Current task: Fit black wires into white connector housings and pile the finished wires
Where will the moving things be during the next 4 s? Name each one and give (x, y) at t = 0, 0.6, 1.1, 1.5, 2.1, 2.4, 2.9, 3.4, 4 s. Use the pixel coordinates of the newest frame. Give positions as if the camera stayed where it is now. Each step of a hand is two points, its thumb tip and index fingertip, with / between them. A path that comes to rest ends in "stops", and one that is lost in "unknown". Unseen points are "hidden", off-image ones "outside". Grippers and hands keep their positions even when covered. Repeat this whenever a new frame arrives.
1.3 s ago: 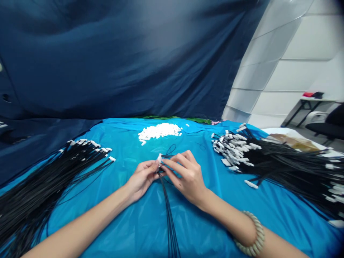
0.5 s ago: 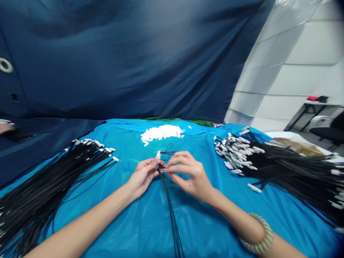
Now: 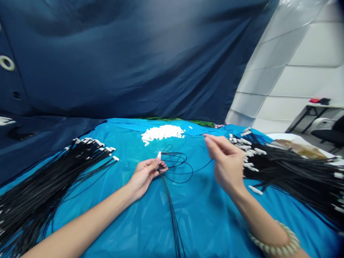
black wire bundle with white connectors: (168, 172) (167, 180) (168, 180) (167, 180) (167, 181) (167, 181) (168, 182) (168, 182) (166, 161)
left hand: (161, 159)/(163, 163) (165, 163)/(167, 165) (166, 163)/(167, 166) (165, 164)/(167, 166) (166, 165)/(168, 166) (165, 166)/(167, 167) (165, 166)/(167, 168) (165, 167)/(167, 168) (153, 154)/(158, 156)
right hand: (207, 142)/(204, 138) (171, 167)/(166, 171) (171, 167)/(166, 172) (171, 166)/(166, 173) (170, 168)/(168, 177) (169, 168)/(167, 177) (170, 169)/(170, 179) (169, 168)/(167, 177) (169, 184)/(165, 185)

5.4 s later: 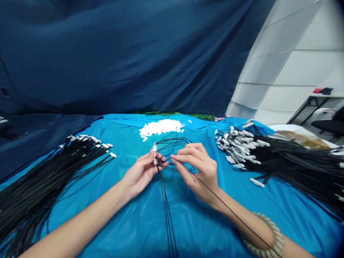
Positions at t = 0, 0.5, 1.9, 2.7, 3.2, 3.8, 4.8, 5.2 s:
black wire bundle with white connectors: (164, 166) (162, 171) (165, 173) (167, 173) (174, 167) (169, 175) stops
left hand: (155, 151)/(159, 155) (154, 151)/(158, 155) (155, 152)/(160, 155) (157, 153)/(162, 156) (161, 156)/(164, 160) (163, 157)/(166, 160) (163, 159)/(166, 161) (164, 159)/(165, 163)
right hand: (176, 160)/(171, 159) (175, 186)/(166, 187) (173, 177)/(168, 175) (175, 164)/(170, 163) (223, 126)/(219, 120) (173, 162)/(170, 165) (173, 162)/(170, 166) (170, 163)/(167, 167)

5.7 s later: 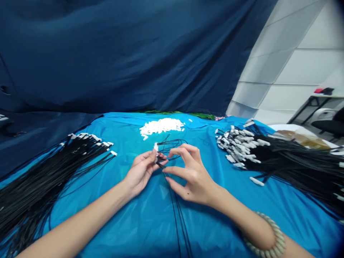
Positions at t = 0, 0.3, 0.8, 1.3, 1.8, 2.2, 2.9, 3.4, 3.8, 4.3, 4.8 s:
black wire bundle with white connectors: (166, 168) (165, 166) (165, 167) (165, 166) (171, 158) (170, 158) (170, 169) (169, 171) (168, 169) (165, 155) (172, 158)
left hand: (158, 150)/(162, 154) (156, 149)/(160, 153) (155, 149)/(160, 153) (157, 150)/(161, 154) (156, 149)/(161, 153) (158, 151)/(162, 155) (162, 155)/(166, 157) (163, 156)/(165, 159) (160, 153)/(163, 155) (152, 148)/(157, 150) (156, 151)/(161, 154)
right hand: (171, 178)/(164, 173) (171, 177)/(170, 175) (173, 175)/(169, 173) (170, 177)/(163, 172) (199, 141)/(193, 140) (188, 151)/(183, 150) (174, 162)/(170, 165) (174, 164)/(168, 165) (173, 164)/(166, 157) (176, 173)/(167, 172) (199, 143)/(194, 135)

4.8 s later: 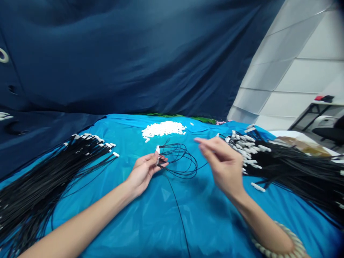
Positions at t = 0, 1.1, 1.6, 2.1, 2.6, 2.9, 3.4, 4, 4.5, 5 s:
black wire bundle with white connectors: (175, 161) (172, 171) (171, 171) (164, 152) (171, 156) (172, 156) (172, 156) (173, 156) (177, 145) (201, 156)
left hand: (159, 153)/(163, 157) (167, 158)/(168, 161) (166, 159)/(167, 161) (150, 148)/(154, 150) (159, 152)/(162, 155) (161, 154)/(165, 157) (162, 155)/(166, 158) (165, 158)/(167, 160) (163, 159)/(166, 157) (160, 154)/(159, 151)
right hand: (202, 146)/(197, 139) (175, 164)/(172, 166) (174, 165)/(169, 166) (179, 167)/(172, 168) (182, 159)/(178, 159) (180, 161)/(175, 163) (179, 161)/(174, 164) (177, 161)/(174, 161) (197, 145)/(194, 150) (268, 151)/(266, 155)

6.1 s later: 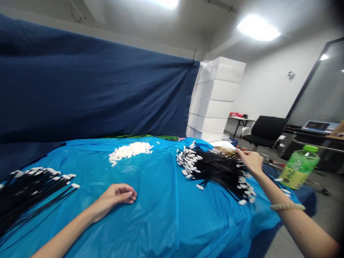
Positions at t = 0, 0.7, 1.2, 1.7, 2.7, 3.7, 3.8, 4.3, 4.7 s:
black wire bundle with metal terminals: hidden hidden hidden outside (138, 184) (144, 198) (141, 203) (142, 214) (140, 212)
left hand: (133, 192)/(136, 194) (49, 187)/(52, 185) (28, 181)/(23, 186) (17, 165)/(16, 167) (119, 165)/(117, 160) (115, 180)/(117, 177) (113, 178)/(115, 176) (112, 178)/(115, 181) (112, 178)/(115, 181)
right hand: (235, 150)/(240, 156) (201, 175)/(198, 169) (150, 193)/(145, 190) (131, 190)/(129, 189) (139, 193)/(132, 186) (152, 208)/(152, 209) (147, 213)/(146, 214) (111, 165)/(111, 163) (111, 169)/(112, 165)

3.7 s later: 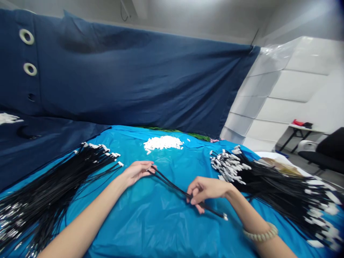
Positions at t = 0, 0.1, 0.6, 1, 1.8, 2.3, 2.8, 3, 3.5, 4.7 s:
black wire bundle with metal terminals: (182, 191) (178, 195) (177, 205) (175, 202) (179, 208) (180, 207) (180, 208) (181, 207) (190, 210) (179, 217)
small white connector housing: hidden hidden hidden (150, 151) (150, 166) (150, 165) (150, 165) (152, 163) (157, 161) (168, 166)
left hand: (153, 165)/(154, 164) (151, 163)/(152, 162) (150, 164)/(152, 166) (151, 163)/(151, 167) (150, 163)/(152, 169) (151, 165)/(152, 170) (152, 166)/(152, 170) (152, 167)/(152, 170) (158, 164)/(158, 167) (169, 171)/(169, 172)
right hand: (193, 205)/(190, 205) (188, 208)/(184, 208) (149, 151)/(148, 149) (148, 155)/(148, 151) (153, 164)/(149, 163) (153, 164)/(149, 162) (154, 164)/(149, 163) (154, 163)/(150, 158) (166, 177)/(161, 174) (174, 179)/(168, 174)

